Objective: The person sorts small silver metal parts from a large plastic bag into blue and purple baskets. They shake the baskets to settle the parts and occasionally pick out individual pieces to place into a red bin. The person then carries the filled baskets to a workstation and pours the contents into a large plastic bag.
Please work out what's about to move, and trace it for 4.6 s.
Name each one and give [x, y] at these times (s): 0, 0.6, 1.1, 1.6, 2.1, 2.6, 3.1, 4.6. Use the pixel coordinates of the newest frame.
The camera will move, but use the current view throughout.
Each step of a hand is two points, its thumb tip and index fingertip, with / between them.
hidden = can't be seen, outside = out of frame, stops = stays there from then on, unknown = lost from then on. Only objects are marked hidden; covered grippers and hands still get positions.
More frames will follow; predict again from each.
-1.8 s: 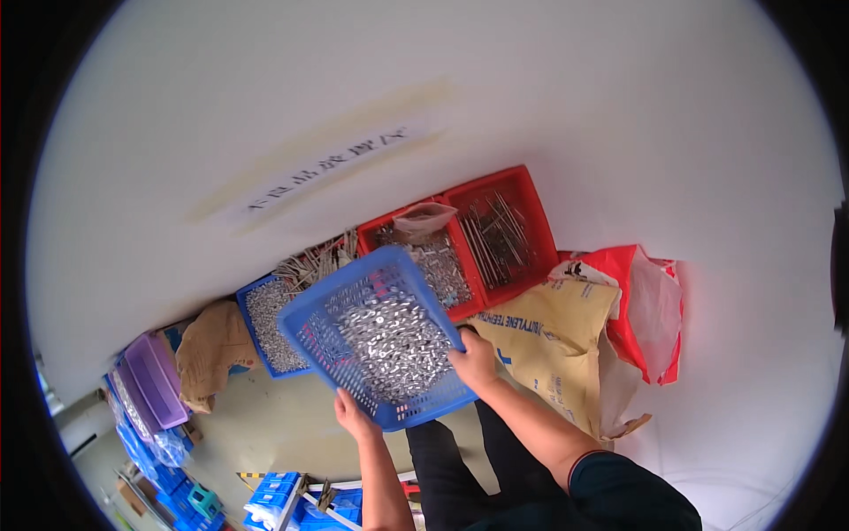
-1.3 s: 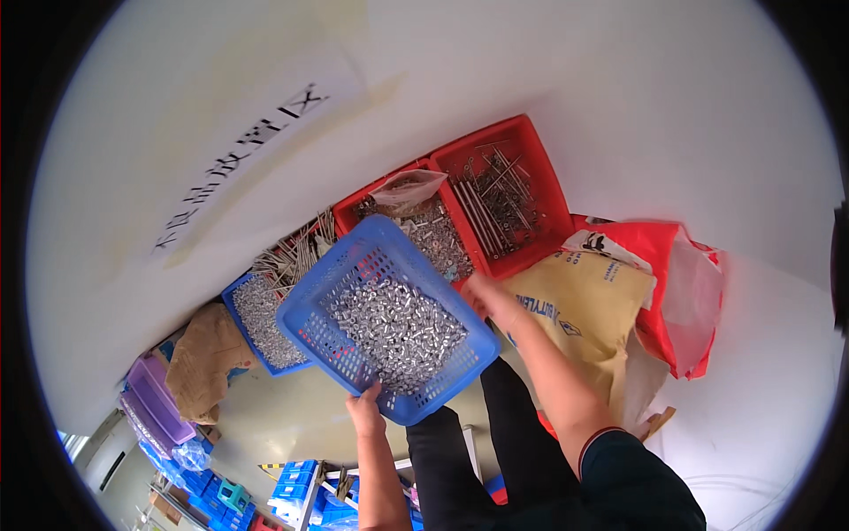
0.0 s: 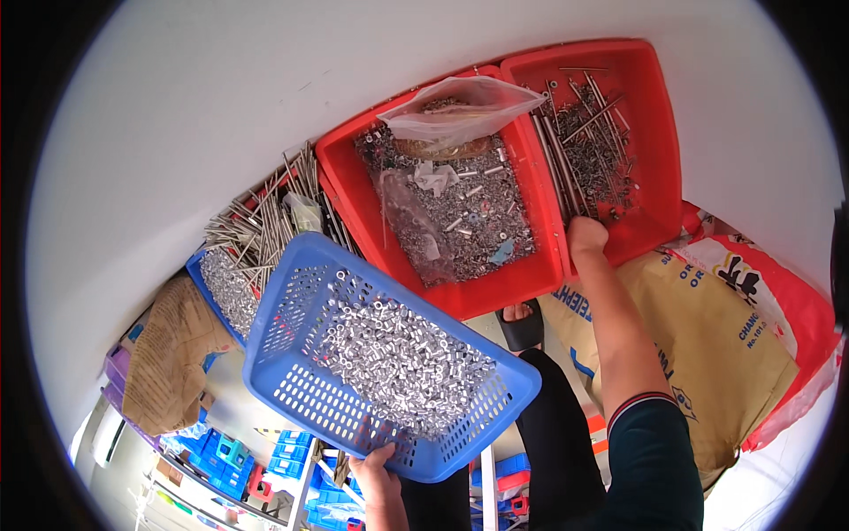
blue perforated basket of silver metal parts: [385, 361] [401, 355] [412, 418] [440, 380] [406, 488] [360, 463] [465, 425] [384, 442]
left hand: [390, 450]/[367, 419] [397, 447]/[379, 414] [406, 473]/[403, 447] [474, 488]/[467, 463] [307, 477]/[324, 433] [350, 470]/[334, 431] [354, 483]/[340, 448] [300, 488]/[262, 428]
right hand: [576, 228]/[575, 231] [522, 341]/[529, 331] [589, 475]/[611, 443] [543, 489]/[564, 446] outside/[655, 514] outside/[691, 515] [695, 405]/[703, 354] [673, 439]/[701, 386]

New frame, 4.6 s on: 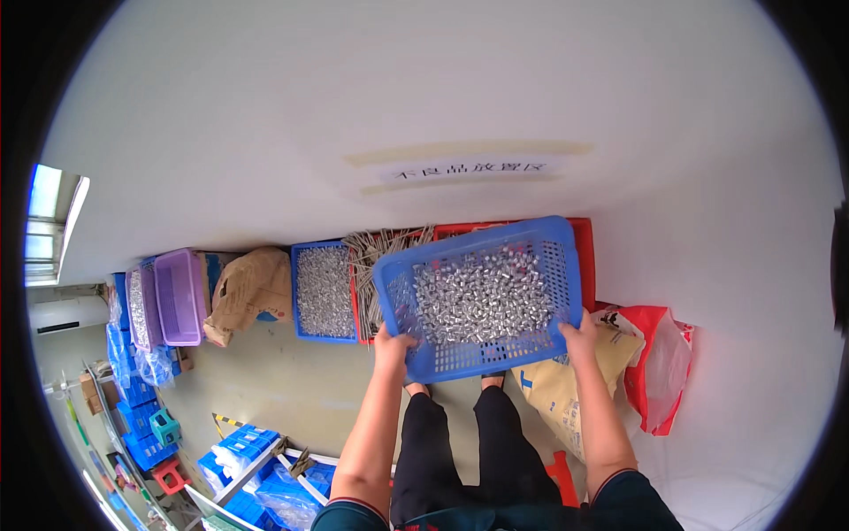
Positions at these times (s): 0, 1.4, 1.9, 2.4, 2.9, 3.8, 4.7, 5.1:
blue perforated basket of silver metal parts: [480, 299] [474, 330] [465, 371] [459, 373] [457, 380] [369, 391] [403, 405] [431, 395]
left hand: [411, 341]/[403, 311] [386, 407]/[376, 362] [388, 444]/[373, 407] [388, 443]/[373, 416] [390, 450]/[373, 419] [349, 472]/[330, 447] [359, 480]/[341, 444] [373, 467]/[357, 427]
right hand: [562, 323]/[568, 308] [600, 345]/[600, 314] [553, 312]/[553, 302] [484, 318]/[485, 302] [460, 290]/[468, 286] [551, 243]/[553, 238] [415, 372]/[404, 376] [430, 463]/[409, 468]

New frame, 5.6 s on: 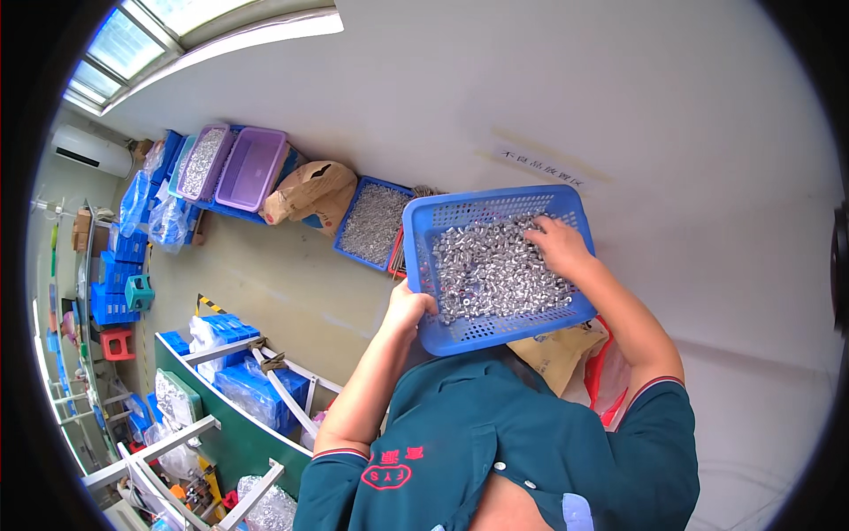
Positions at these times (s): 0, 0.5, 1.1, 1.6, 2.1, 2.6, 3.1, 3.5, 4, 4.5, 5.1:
blue perforated basket of silver metal parts: [499, 268] [503, 270] [498, 270] [495, 268] [498, 270] [492, 269] [480, 271] [447, 267] [459, 266] [480, 273] [490, 276]
left hand: [435, 307]/[436, 279] [439, 308]/[440, 281] [438, 312]/[437, 287] [435, 316]/[433, 291] [439, 313]/[438, 286] [433, 313]/[432, 287] [424, 316]/[421, 289] [394, 323]/[390, 301] [408, 321]/[403, 296] [430, 321]/[426, 300] [429, 319]/[428, 294]
right hand: [542, 250]/[528, 239] [541, 281]/[543, 268] [528, 258]/[527, 253] [489, 286]/[487, 280] [458, 306]/[459, 303] [484, 298]/[484, 296] [527, 266]/[526, 262] [566, 252]/[568, 251] [493, 271]/[510, 256] [467, 254]/[476, 247] [505, 321]/[508, 313]

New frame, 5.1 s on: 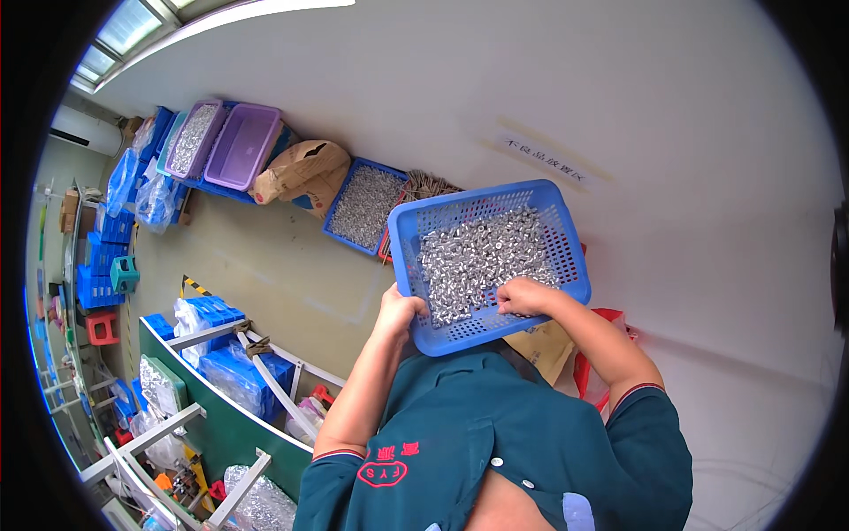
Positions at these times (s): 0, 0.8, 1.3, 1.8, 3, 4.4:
blue perforated basket of silver metal parts: [488, 267] [486, 271] [488, 272] [482, 274] [452, 275] [519, 241]
left hand: [425, 308]/[424, 283] [424, 313]/[422, 286] [427, 314]/[425, 288] [422, 315]/[420, 289] [394, 322]/[391, 301] [435, 277]/[435, 237]
right hand: [500, 312]/[503, 305] [537, 298]/[538, 293] [484, 297]/[478, 293] [494, 301]/[492, 299] [558, 230]/[563, 226] [599, 262]/[606, 258]

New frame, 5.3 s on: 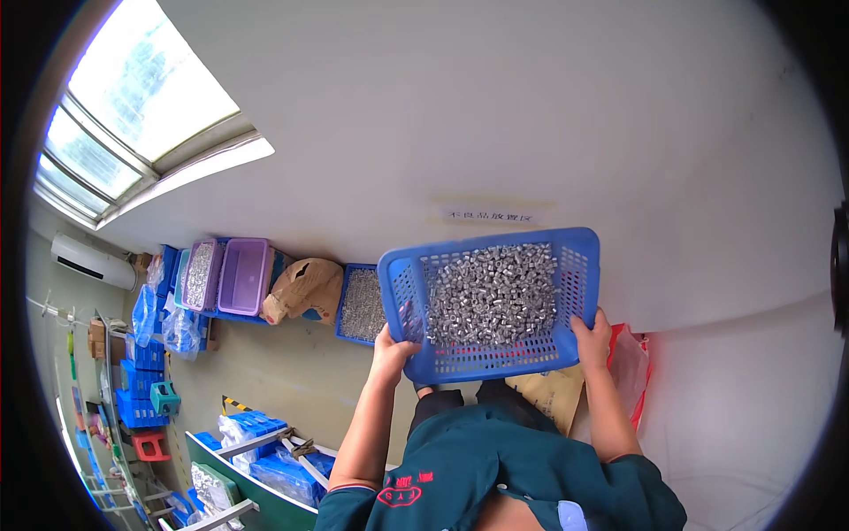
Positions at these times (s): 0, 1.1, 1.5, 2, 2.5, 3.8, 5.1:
blue perforated basket of silver metal parts: [490, 305] [489, 290] [494, 275] [489, 277] [491, 283] [489, 317] [434, 369]
left hand: [420, 346]/[412, 309] [421, 334]/[413, 307] [424, 322]/[412, 293] [421, 327]/[411, 299] [424, 333]/[414, 303] [434, 359]/[426, 335] [412, 430]/[398, 416]
right hand: [575, 316]/[579, 310] [572, 300]/[574, 290] [584, 284]/[587, 273] [582, 284]/[585, 274] [581, 291]/[582, 278] [542, 274]/[544, 258] [506, 273]/[506, 272]

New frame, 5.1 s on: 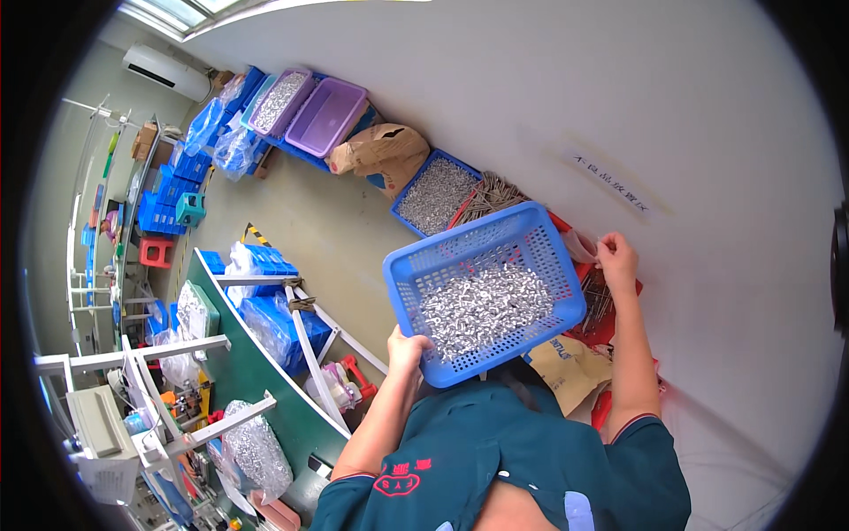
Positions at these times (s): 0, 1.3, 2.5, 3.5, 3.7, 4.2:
blue perforated basket of silver metal parts: [484, 293] [336, 393] [314, 476] [334, 464] [334, 473] [326, 494]
left hand: [429, 342]/[422, 321] [351, 453]/[335, 443] [351, 522]/[339, 516] [352, 528]/[339, 519] outside/[349, 526] [371, 529]/outside
right hand: [601, 244]/[601, 243] [390, 401]/[401, 389] [315, 469]/[317, 464] [497, 300]/[498, 289] [369, 378]/[374, 371] [332, 469]/[339, 461]

